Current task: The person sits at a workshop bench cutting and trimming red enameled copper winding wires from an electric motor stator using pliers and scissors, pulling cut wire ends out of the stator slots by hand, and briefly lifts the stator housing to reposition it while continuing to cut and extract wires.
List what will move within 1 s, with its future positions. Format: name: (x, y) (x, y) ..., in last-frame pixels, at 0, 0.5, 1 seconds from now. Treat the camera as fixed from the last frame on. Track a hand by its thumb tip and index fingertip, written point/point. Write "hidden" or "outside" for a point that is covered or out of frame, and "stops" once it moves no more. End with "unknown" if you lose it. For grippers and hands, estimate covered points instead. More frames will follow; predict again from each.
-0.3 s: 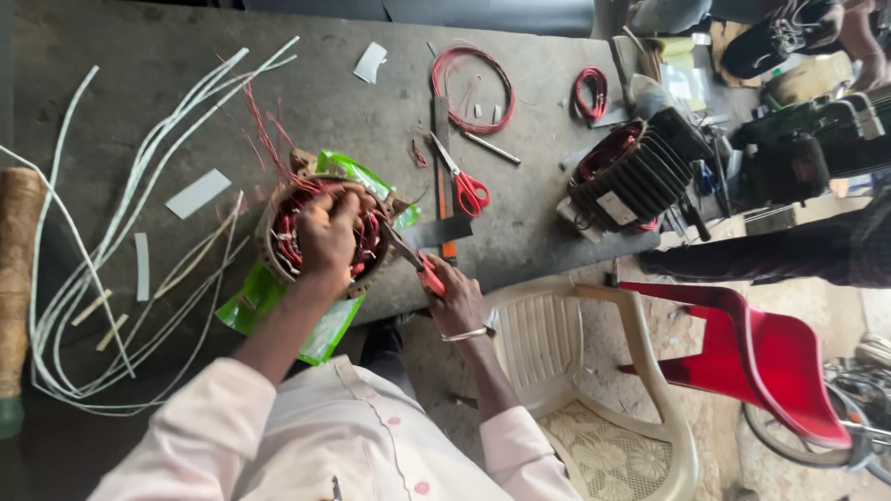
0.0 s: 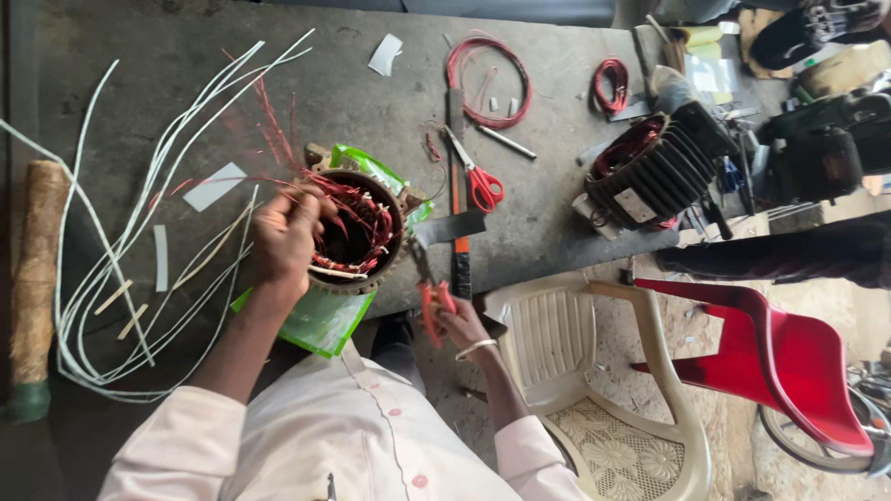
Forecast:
red-handled pliers: (430, 292) (425, 241) (425, 241)
cut red copper wire strands: (265, 182) (368, 277) (389, 377)
left hand: (315, 195)/(323, 193) (347, 290)/(364, 287) (317, 374)/(327, 377)
right hand: (428, 304)/(418, 298) (437, 284)/(442, 267) (384, 385)/(410, 382)

